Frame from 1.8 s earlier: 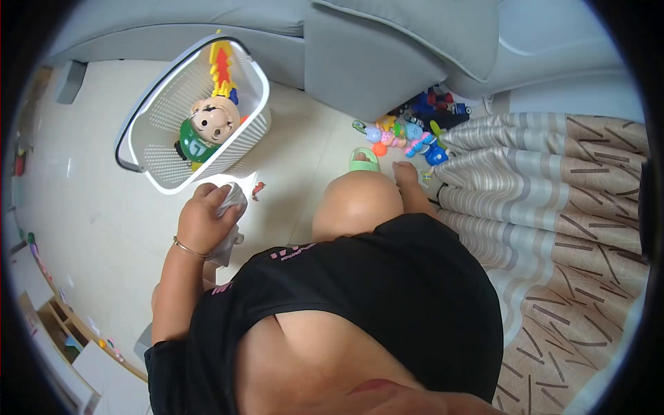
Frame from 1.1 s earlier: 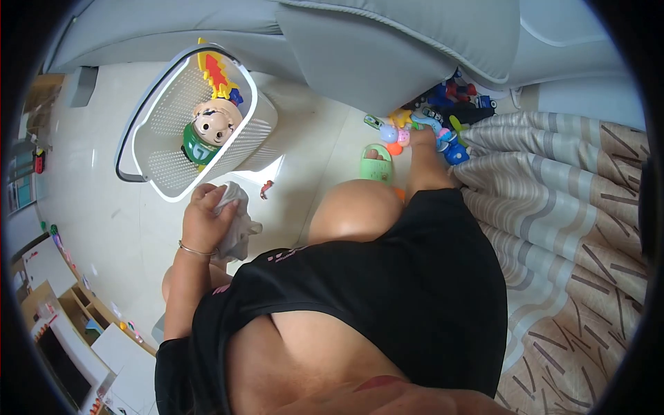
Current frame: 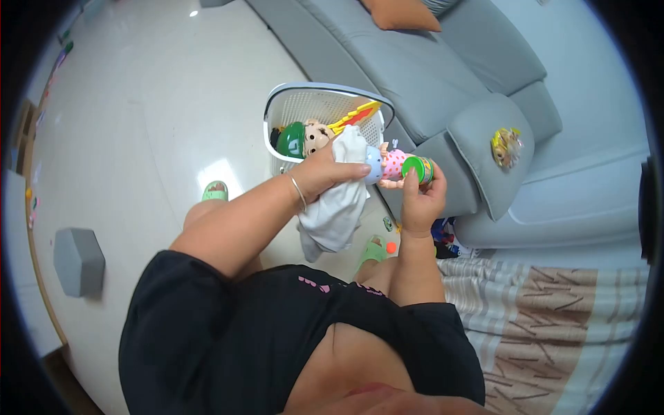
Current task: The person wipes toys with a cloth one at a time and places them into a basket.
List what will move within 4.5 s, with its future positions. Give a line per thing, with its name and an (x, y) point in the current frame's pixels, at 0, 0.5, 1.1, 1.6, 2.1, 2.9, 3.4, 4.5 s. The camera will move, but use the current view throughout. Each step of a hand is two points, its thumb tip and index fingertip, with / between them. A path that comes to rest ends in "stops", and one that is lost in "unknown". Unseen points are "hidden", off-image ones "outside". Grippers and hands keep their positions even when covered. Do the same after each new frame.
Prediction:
white cloth: (334, 202) (340, 186) (338, 195) (342, 177) (345, 181) (354, 167) (349, 165) (355, 159)
left hand: (369, 166)/(370, 144) (368, 157)/(375, 140) (370, 163)/(371, 147) (360, 154)/(358, 130) (363, 169)/(364, 136) (358, 185)/(365, 166) (349, 183)/(353, 161) (357, 184)/(360, 149)
right hand: (411, 170)/(425, 160) (447, 182)/(428, 143) (415, 169)/(410, 162) (402, 164)/(397, 158) (401, 158)/(394, 150) (381, 163)/(382, 159) (380, 163)/(391, 155) (363, 166)/(368, 155)

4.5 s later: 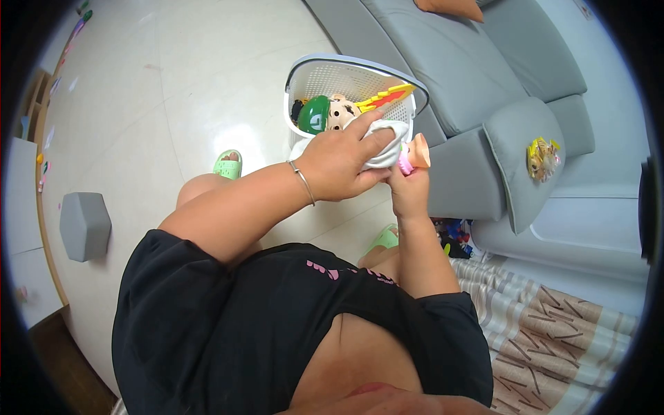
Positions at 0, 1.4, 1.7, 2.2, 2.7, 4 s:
white cloth: (380, 145) (331, 195) (333, 189) (360, 173) (305, 203) (368, 169)
pink doll toy with green drum: (411, 155) (406, 167) (406, 168) (397, 172) (390, 172) (400, 170)
left hand: (379, 174)/(388, 135) (370, 164)/(383, 150) (372, 160)/(375, 145) (341, 184)/(363, 169) (340, 192)/(360, 178) (356, 189)/(380, 159)
right hand: (388, 153)/(395, 142) (388, 203)/(408, 145) (384, 196)/(415, 141) (391, 189)/(409, 145) (386, 185)/(404, 144) (395, 181)/(411, 140)

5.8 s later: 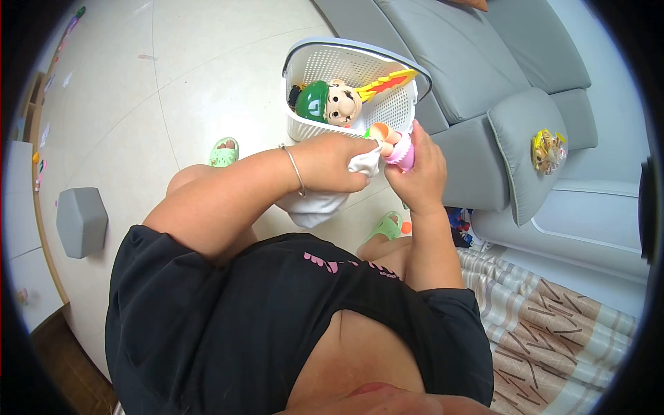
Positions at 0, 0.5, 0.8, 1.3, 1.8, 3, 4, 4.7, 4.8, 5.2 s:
white cloth: (320, 201) (333, 188) (362, 159) (333, 181) (347, 162) (384, 155) (376, 143) (367, 134) (368, 132) (360, 130)
pink doll toy with green drum: (394, 147) (391, 148) (394, 148) (388, 153) (398, 135) (397, 136) (393, 137) (410, 144) (402, 150) (398, 145)
left hand: (361, 179)/(373, 156) (375, 155)/(385, 138) (365, 175)/(374, 151) (369, 151)/(375, 136) (375, 125)/(376, 108) (370, 174)/(388, 145) (360, 169)/(375, 141) (358, 154)/(375, 128) (357, 151)/(374, 125) (352, 147)/(357, 121)
right hand: (396, 159)/(415, 123) (389, 160)/(407, 123) (386, 168)/(403, 133) (375, 173)/(400, 136) (439, 148)/(402, 142) (402, 162)/(420, 147) (388, 168)/(416, 145) (419, 170)/(436, 148) (407, 180)/(430, 155) (408, 172)/(424, 149)

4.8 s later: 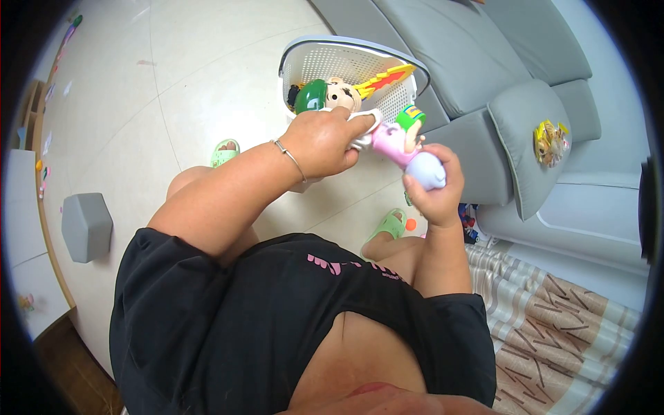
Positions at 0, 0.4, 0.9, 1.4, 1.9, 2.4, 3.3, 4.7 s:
white cloth: (363, 129) (355, 127) (366, 141) (378, 164) (386, 160) (385, 164) (388, 160) (374, 164)
pink doll toy with green drum: (398, 145) (394, 141) (394, 131) (382, 128) (379, 129) (377, 131) (370, 133) (374, 126)
left hand: (352, 148)/(369, 121) (347, 144)/(352, 118) (356, 159)/(368, 127) (367, 184)/(384, 151) (366, 185)/(386, 158) (366, 191)/(387, 165) (364, 192)/(386, 166) (358, 189)/(371, 154)
right hand: (405, 176)/(427, 149) (405, 168)/(422, 144) (454, 140)/(412, 140) (438, 139)/(401, 129) (430, 138)/(399, 132) (429, 138)/(399, 132) (431, 139)/(392, 134) (406, 175)/(414, 124)

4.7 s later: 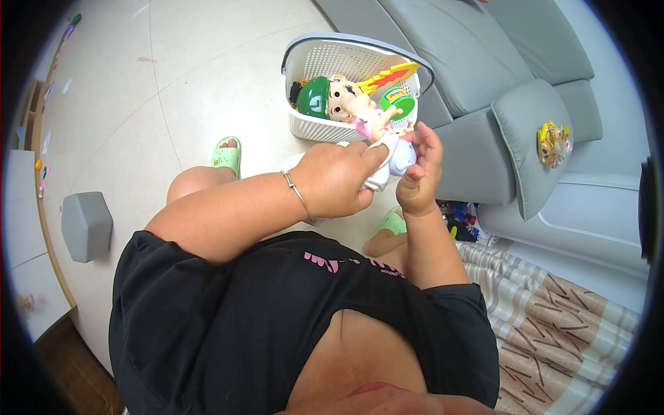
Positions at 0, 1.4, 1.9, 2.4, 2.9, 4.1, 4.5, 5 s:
white cloth: (381, 164) (388, 175) (289, 170) (269, 146) (265, 127) (356, 175) (346, 175) (331, 168)
pink doll toy with green drum: (381, 126) (391, 125) (385, 93) (372, 109) (363, 115) hidden hidden (365, 120)
left hand: (364, 189)/(377, 154) (368, 197)/(391, 178) (339, 216)/(362, 200) (321, 191)/(343, 172) (315, 162)/(332, 150) (355, 183)/(362, 168) (348, 184)/(351, 172) (337, 186)/(339, 177)
right hand: (413, 176)/(420, 124) (432, 133)/(403, 127) (384, 102)/(403, 89) (371, 113)/(379, 106) (368, 122)/(369, 113) (407, 215)/(414, 210) (406, 201)/(409, 194) (398, 198)/(401, 197)

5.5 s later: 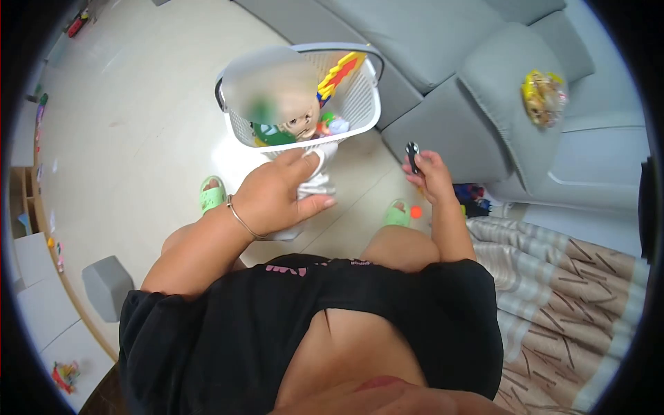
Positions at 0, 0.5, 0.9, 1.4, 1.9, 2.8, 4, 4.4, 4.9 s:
white cloth: (313, 176) (323, 217) (346, 202) (344, 189) (346, 197) (334, 196) (349, 213) (341, 212) (353, 229)
small toy car: (414, 158) (386, 173) (378, 184) (370, 182) (366, 181) (362, 179) (378, 181) (380, 187) (389, 175)
left hand: (326, 210)/(326, 162) (346, 235)/(331, 186) (335, 237)/(352, 198) (330, 226)/(340, 190) (332, 234)/(343, 197) (332, 232)/(327, 194) (331, 244)/(350, 215) (326, 242)/(345, 210) (336, 259)/(354, 231)
right hand: (417, 156)/(417, 152) (404, 203)/(399, 150) (386, 205)/(372, 154) (374, 195)/(358, 151) (367, 196)/(353, 157) (351, 208)/(349, 159) (387, 202)/(368, 156) (402, 194)/(369, 163) (410, 181)/(382, 160)

